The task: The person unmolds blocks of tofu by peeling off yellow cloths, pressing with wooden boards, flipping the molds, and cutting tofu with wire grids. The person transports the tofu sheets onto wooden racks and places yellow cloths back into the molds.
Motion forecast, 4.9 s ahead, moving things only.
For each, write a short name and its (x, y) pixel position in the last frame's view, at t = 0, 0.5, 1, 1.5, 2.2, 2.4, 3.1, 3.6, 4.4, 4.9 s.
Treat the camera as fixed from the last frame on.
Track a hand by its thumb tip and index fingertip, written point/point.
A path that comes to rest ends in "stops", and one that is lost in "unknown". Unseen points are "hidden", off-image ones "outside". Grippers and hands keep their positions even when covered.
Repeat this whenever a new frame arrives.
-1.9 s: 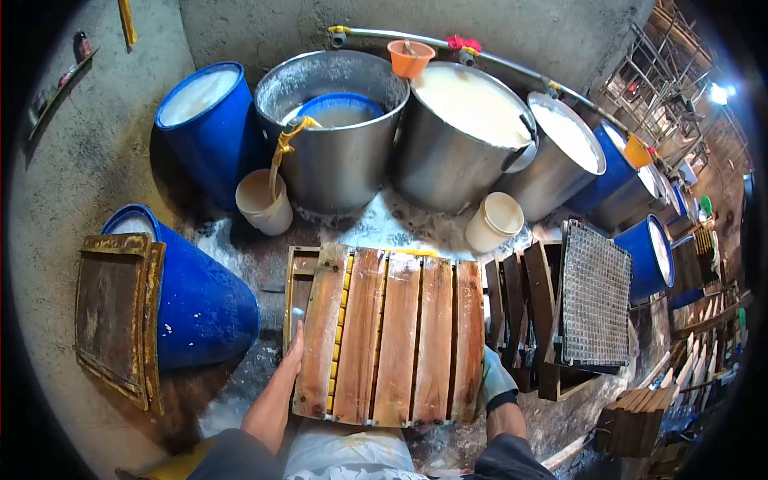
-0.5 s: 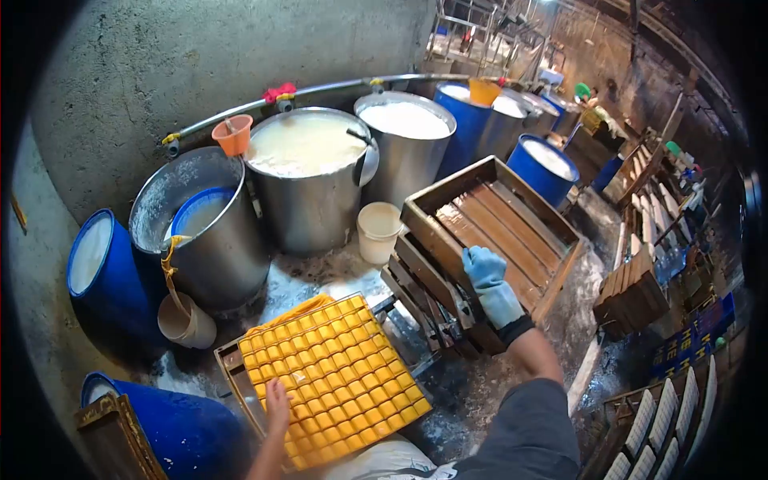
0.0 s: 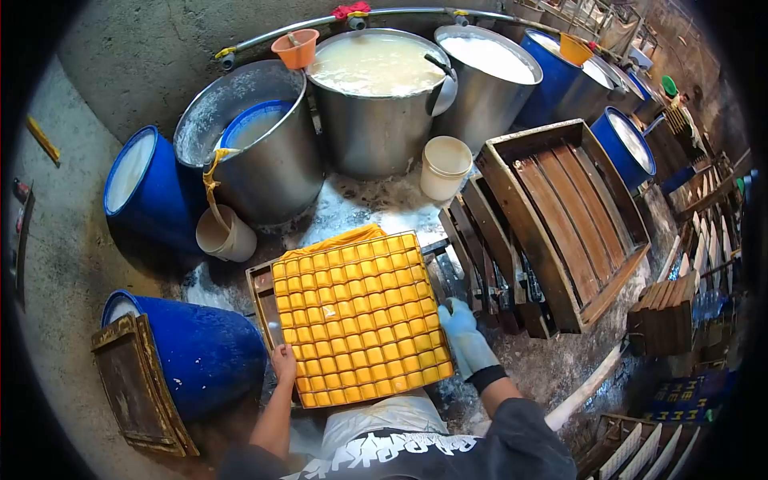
wire cutting grid: (358, 318) (347, 321) (479, 269) (622, 233) (624, 243) (603, 238) (573, 227) stops
yellow cloth: (358, 318) (358, 318) (358, 318) (358, 318) (358, 318) (358, 318) (358, 318) (358, 318) (363, 317) (391, 312)
left hand: (289, 345)/(285, 345) (274, 338)/(284, 349) (340, 329)/(376, 308) (589, 248)/(576, 206) (589, 236)/(595, 216) (567, 228)/(569, 219) (559, 250)/(562, 234) (359, 371)/(351, 362) (442, 252)/(440, 246) (437, 219)/(431, 218)
right hand: (443, 307)/(449, 300) (440, 298)/(445, 303) (596, 210)/(590, 226) (668, 300)/(668, 295) (561, 401)/(557, 403) (569, 387)/(565, 389) (552, 389)/(550, 390) (504, 373)/(504, 371) (431, 344)/(426, 341) (476, 358)/(470, 354)

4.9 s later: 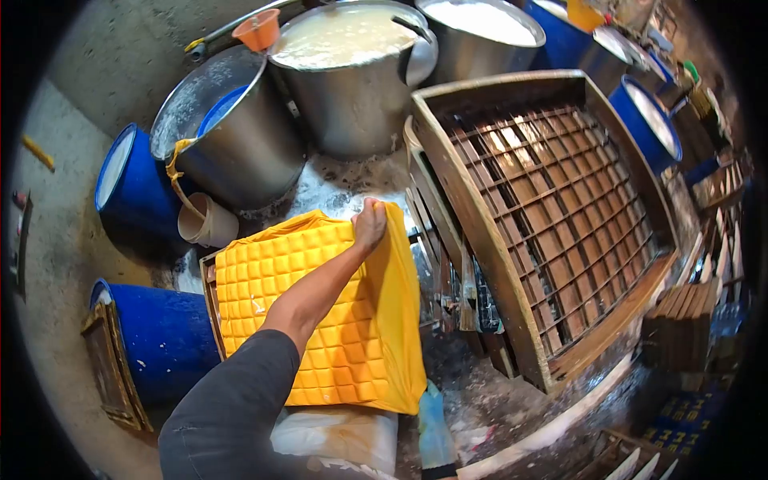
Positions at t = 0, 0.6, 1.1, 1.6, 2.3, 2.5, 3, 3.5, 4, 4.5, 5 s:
yellow cloth: (324, 314) (233, 330) (122, 312) (157, 287) (227, 285) stops
white scored tofu sheet: hidden (210, 360) (210, 360) (210, 360) (271, 320) (275, 321) (254, 381) outside hidden hidden hidden
left hand: (381, 205)/(375, 203) (168, 215)/(174, 209) (39, 229)/(42, 219) (65, 209)/(68, 200) (215, 327)/(238, 337) (216, 329)/(238, 338) (197, 339)/(220, 352) (219, 404)/(244, 414) unknown
right hand: (418, 384)/(415, 377) (233, 414)/(235, 403) (82, 398)/(81, 389) (129, 361)/(135, 345) (380, 281)/(381, 283) (372, 284)/(369, 288) (367, 374)/(358, 367) outside unknown

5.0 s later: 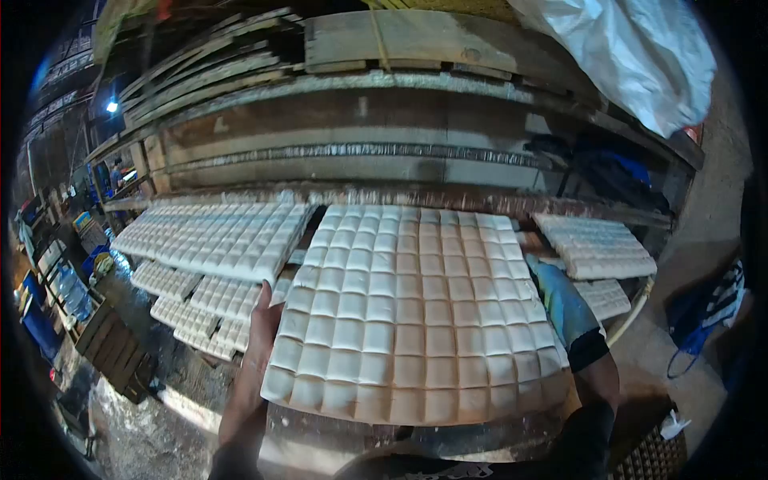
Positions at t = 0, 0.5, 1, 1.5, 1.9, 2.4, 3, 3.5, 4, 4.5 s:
white scored tofu sheet: (414, 310) (422, 238) (374, 264) hidden hidden hidden hidden hidden hidden hidden
left hand: (263, 283)/(293, 289) (322, 221)/(339, 233) (297, 255)/(312, 249) (205, 437)/(214, 433) outside unknown
right hand: (534, 260)/(521, 264) (525, 218)/(522, 222) (506, 235)/(515, 224) (255, 387)/(258, 374) (216, 422)/(215, 414) (162, 475)/(163, 472) unknown

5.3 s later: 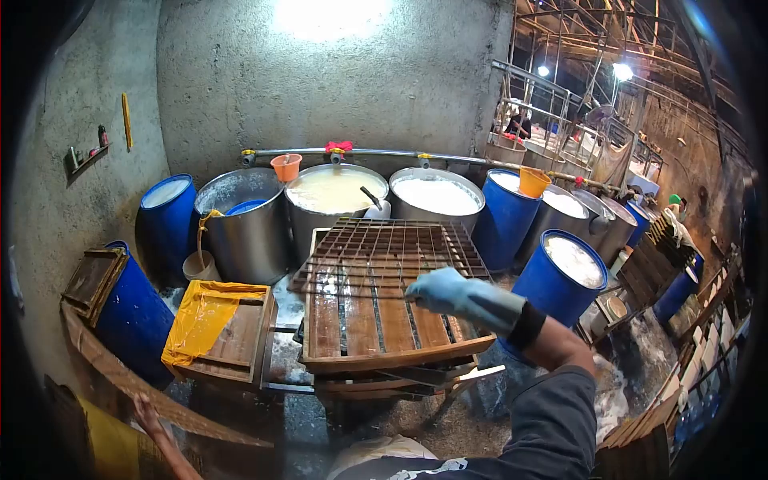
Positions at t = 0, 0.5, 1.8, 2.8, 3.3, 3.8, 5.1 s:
wire cutting grid: (150, 394) (163, 405) (185, 429) (130, 464) outside (161, 478) hidden
wire cutting grid: (390, 258) (401, 300) (379, 296) stops
left hand: (140, 394)/(137, 390) (153, 413)/(153, 406) (176, 433)/(176, 429) (152, 468)/(159, 468) outside outside (229, 410)/(232, 413)
right hand: (423, 298)/(416, 299) (446, 353)/(440, 349) (403, 304)/(416, 279) (143, 446)/(135, 436) (195, 415)/(197, 411) (227, 452)/(231, 446) (320, 468)/(326, 469)

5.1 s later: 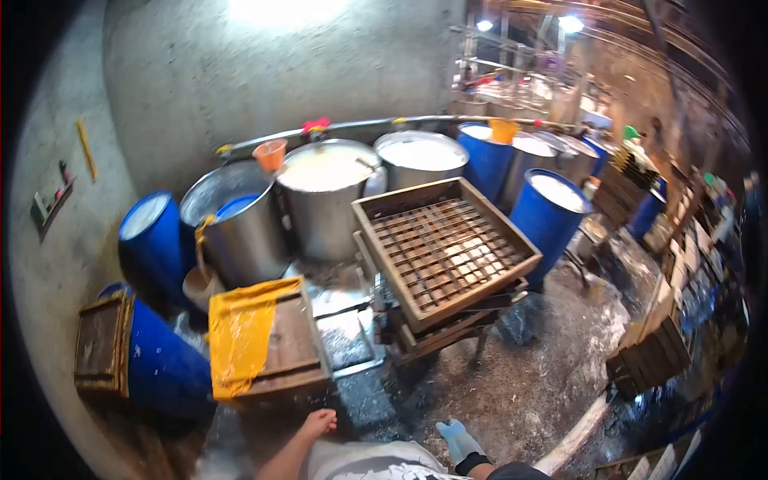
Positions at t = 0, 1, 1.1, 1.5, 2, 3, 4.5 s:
yellow cloth: (242, 336) (249, 341) (249, 341) (245, 337) (243, 337) (151, 308) (488, 264)
wooden press board: (278, 336) (278, 336) (278, 336) (278, 336) (278, 336) (278, 336) (262, 336)
left hand: (333, 412)/(335, 414) (236, 375)/(235, 371) (235, 373)/(235, 369) (228, 369)/(227, 365) (186, 387)/(189, 389) (164, 358)/(146, 353) (248, 360)/(244, 354)
right hand: (435, 424)/(439, 424) (289, 363)/(290, 363) (289, 362)/(290, 363) (283, 356)/(285, 357) (251, 301)/(264, 300) (109, 274)/(106, 263) (284, 352)/(291, 342)

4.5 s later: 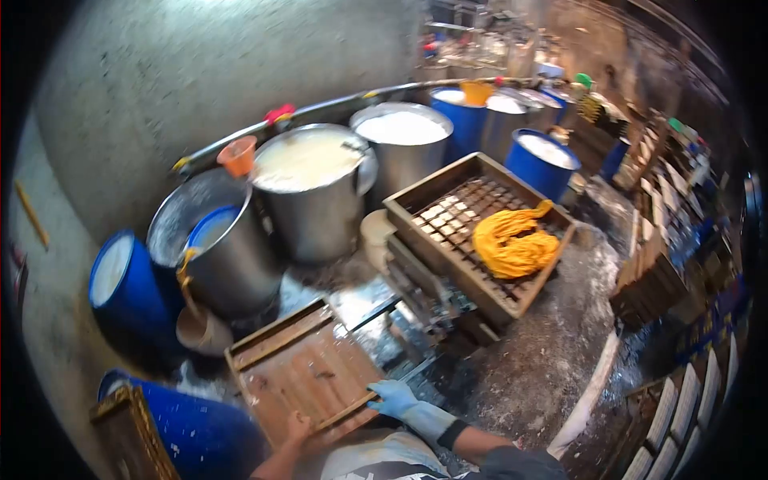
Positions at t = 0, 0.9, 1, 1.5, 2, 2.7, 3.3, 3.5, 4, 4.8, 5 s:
wooden press board: (306, 378) (308, 364) (311, 349) (437, 250) (486, 227) (487, 218) stops
yellow cloth: hidden hidden hidden (320, 375) (320, 375) (270, 371) (274, 355) (227, 396) (240, 395) stops
woven bamboo mat: hidden hidden hidden hidden hidden (243, 351) (243, 351) (243, 351) (243, 351) (265, 360) (253, 369)
left hand: (311, 415)/(300, 409) (256, 441)/(265, 445) (257, 435)/(266, 437) (354, 309)/(358, 318) (420, 314)/(414, 310) (298, 426)/(289, 417) (265, 412)/(263, 408) (238, 443)/(246, 445) (295, 442)/(304, 443) (283, 427)/(281, 431) (263, 411)/(264, 412)
right hand: (373, 402)/(375, 387) (309, 405)/(310, 397) (317, 399)/(320, 392) (504, 299)/(509, 291) (523, 259)/(526, 242) (339, 422)/(340, 420) (321, 362)/(317, 355) (341, 332)/(341, 328) (395, 379)/(396, 376) (352, 413)/(356, 419) (325, 392)/(319, 396)

